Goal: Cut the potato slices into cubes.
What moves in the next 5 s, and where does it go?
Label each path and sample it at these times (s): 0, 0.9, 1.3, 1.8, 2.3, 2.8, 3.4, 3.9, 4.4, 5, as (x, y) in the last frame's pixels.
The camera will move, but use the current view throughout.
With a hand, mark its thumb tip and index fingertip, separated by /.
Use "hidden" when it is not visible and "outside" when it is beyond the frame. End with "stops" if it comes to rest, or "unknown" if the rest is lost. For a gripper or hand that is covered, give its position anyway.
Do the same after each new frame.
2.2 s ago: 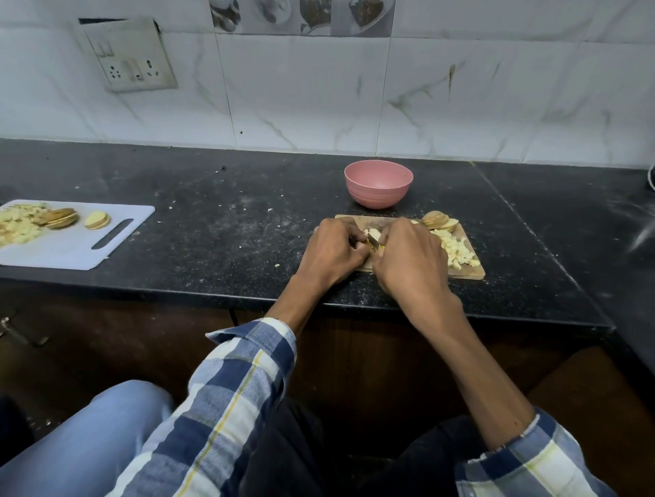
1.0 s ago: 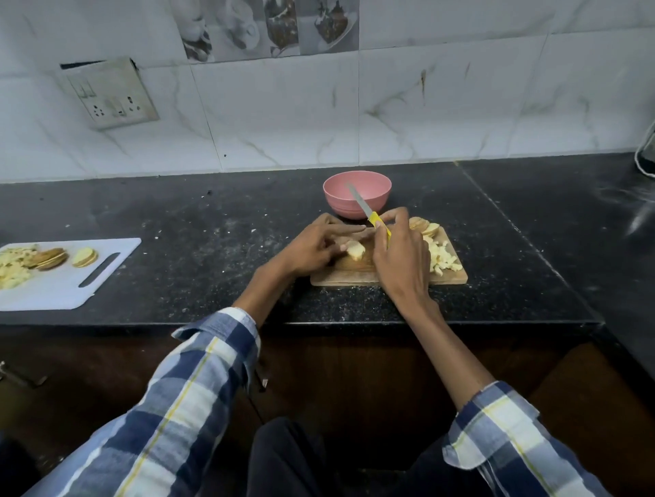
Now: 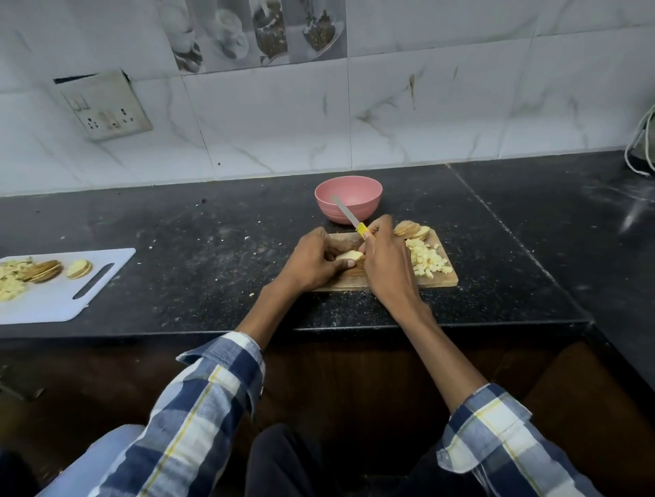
yellow-handled knife: (359, 226) (367, 259) (376, 268) (381, 265) (361, 264) (374, 266) (361, 267) (362, 260) (357, 271) (352, 262)
left hand: (354, 261)/(352, 244) (356, 258)/(348, 260) (358, 258)/(347, 261) (354, 260)/(352, 249) (353, 263)/(346, 257) (348, 264)/(346, 256) (349, 266)/(345, 262) (344, 264)/(343, 255) (343, 262)/(343, 255) (337, 264)/(339, 260)
right hand: (367, 234)/(372, 233) (369, 264)/(369, 252) (378, 270)/(376, 261) (383, 267)/(383, 254) (364, 267)/(365, 253) (374, 265)/(375, 252) (364, 270)/(365, 257) (366, 267)/(365, 254) (363, 275)/(363, 259) (354, 267)/(357, 255)

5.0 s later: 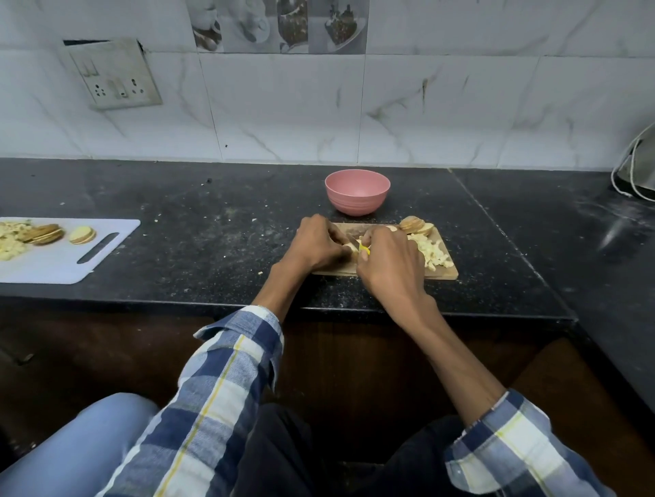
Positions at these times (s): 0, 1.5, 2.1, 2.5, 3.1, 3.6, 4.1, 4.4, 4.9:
yellow-handled knife: (363, 248) (376, 263) (431, 207) (425, 215) stops
stack of pale potato strips: (352, 247) (360, 245) (361, 245) (387, 246) hidden hidden hidden hidden hidden
left hand: (345, 251)/(346, 247) (342, 248)/(343, 245) (358, 254)/(361, 232) (384, 254)/(389, 238) (410, 254)/(407, 242) (398, 230)/(407, 226) (399, 238)/(395, 222) (387, 223)/(394, 223) (396, 221)/(401, 217)
right hand: (365, 253)/(368, 242) (381, 262)/(381, 252) (440, 211)/(439, 208) (435, 225)/(434, 219) stops

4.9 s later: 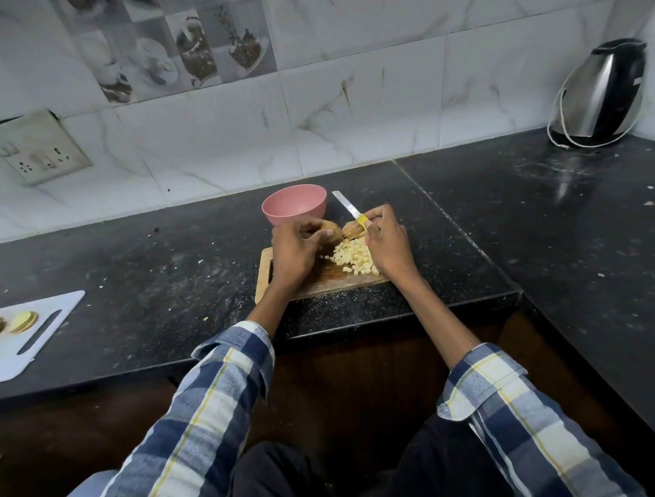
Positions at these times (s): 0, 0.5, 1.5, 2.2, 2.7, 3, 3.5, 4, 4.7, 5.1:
yellow-handled knife: (361, 219) (362, 218) (315, 259) (306, 266) (319, 272) (306, 262) (309, 273) (301, 264) (307, 277) (297, 271)
round pale potato slice: (327, 231) (317, 230) (301, 262) stops
potato end slice with brown skin: (334, 235) (342, 247) hidden hidden hidden hidden hidden hidden hidden hidden
left hand: (331, 233)/(333, 229) (319, 227)/(316, 218) (297, 268)/(296, 256) (300, 269)/(297, 266) (296, 269)/(295, 259) (296, 271)/(294, 262) (296, 270)/(294, 262) (293, 270)/(294, 264) stops
right hand: (370, 224)/(367, 220) (370, 222)/(367, 219) (317, 256)/(317, 250) (307, 267)/(309, 254) (323, 273)/(323, 264) (308, 264)/(310, 255) (313, 277)/(311, 264) (303, 268)/(304, 260) (312, 281)/(312, 274) (302, 276)/(301, 265)

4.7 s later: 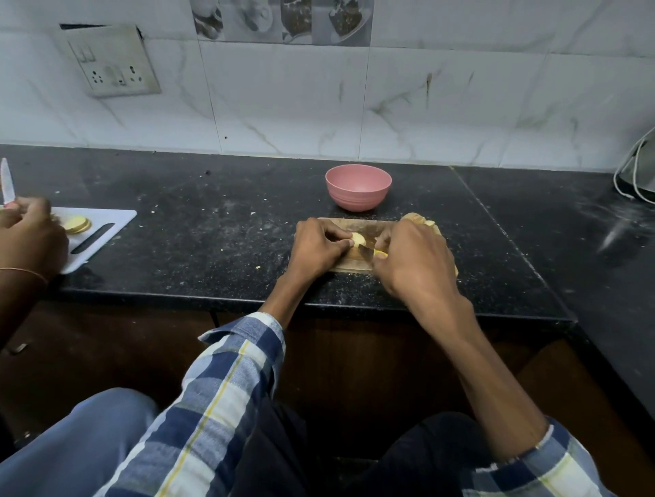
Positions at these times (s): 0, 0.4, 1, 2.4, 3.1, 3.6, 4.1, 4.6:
yellow-handled knife: (376, 252) (363, 245) (365, 254) (386, 245) (394, 246) (390, 244) (387, 242) (366, 246)
left hand: (349, 243)/(350, 238) (346, 245)/(348, 242) (345, 244)/(348, 241) (365, 243)/(363, 236) (359, 243)/(358, 234) (357, 243)/(358, 240) (355, 244)/(354, 236) (355, 244)/(347, 242)
right hand: (380, 257)/(382, 250) (367, 251)/(367, 240) (372, 261)/(374, 242) (392, 245)/(391, 237) (399, 246)/(399, 240) (380, 247)/(377, 240) (390, 243)/(391, 238) (375, 248)/(374, 237)

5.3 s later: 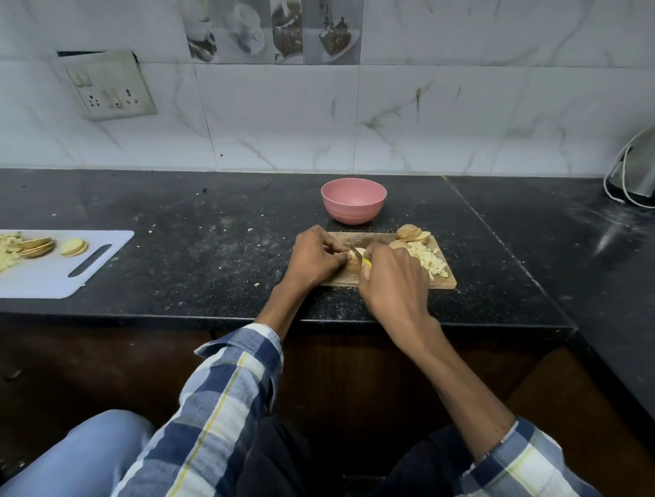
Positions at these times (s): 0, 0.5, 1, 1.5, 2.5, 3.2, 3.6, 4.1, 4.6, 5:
yellow-handled knife: (364, 260) (364, 272) (409, 223) (430, 230) (429, 231) (429, 227) (425, 225) (419, 212) (371, 245) (368, 260)
round pale potato slice: (356, 254) (358, 254) (359, 254) (384, 258) hidden hidden hidden hidden hidden hidden
potato end slice with brown skin: (398, 244) (398, 244) (398, 244) (398, 244) (400, 242) (386, 231) (348, 255) (350, 259) (348, 258) (355, 261)
left hand: (345, 256)/(346, 252) (346, 255)/(345, 254) (354, 258)/(357, 244) (378, 259)/(380, 250) (409, 241)/(399, 236) (388, 232)/(393, 223) (355, 256)/(352, 251) (346, 259)/(358, 251) (344, 259)/(349, 253) (349, 258)/(346, 255)
right hand: (370, 262)/(370, 256) (369, 276)/(371, 263) (413, 228)/(413, 222) (436, 236)/(435, 239) (436, 236)/(435, 237) (438, 233)/(435, 234) (433, 230)/(427, 233) (431, 218)/(421, 222) (377, 244)/(375, 240) (371, 259)/(368, 253)

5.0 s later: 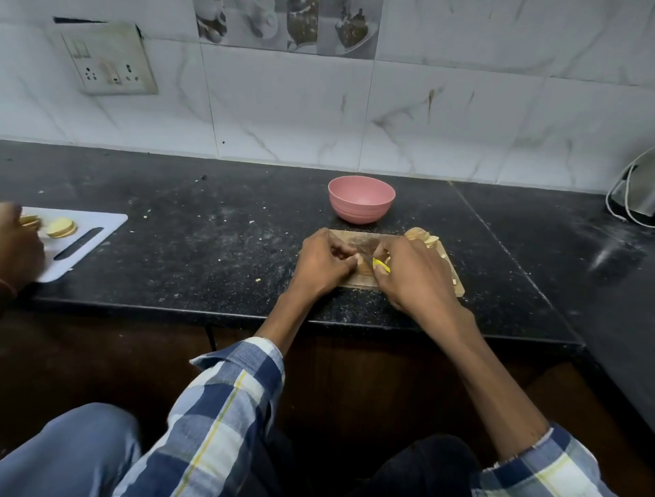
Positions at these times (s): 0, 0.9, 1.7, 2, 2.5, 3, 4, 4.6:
yellow-handled knife: (378, 262) (381, 267) (397, 278) (394, 267) (377, 266) (384, 282) (392, 227) (390, 232)
potato end slice with brown skin: (360, 262) (361, 261) (359, 259) (361, 259) (361, 262) (361, 260) (374, 270) (378, 277)
left hand: (355, 258)/(352, 255) (358, 260)/(353, 256) (356, 258)/(354, 254) (356, 260)/(357, 254) (354, 262)/(357, 262) (353, 261)/(354, 261) (370, 274)/(377, 267) (382, 290)/(380, 280)
right hand: (381, 262)/(378, 255) (381, 267)/(382, 257) (398, 278)/(395, 265) (396, 268)/(395, 253) (379, 268)/(380, 255) (389, 286)/(389, 269) (395, 232)/(397, 222) (395, 236)/(396, 228)

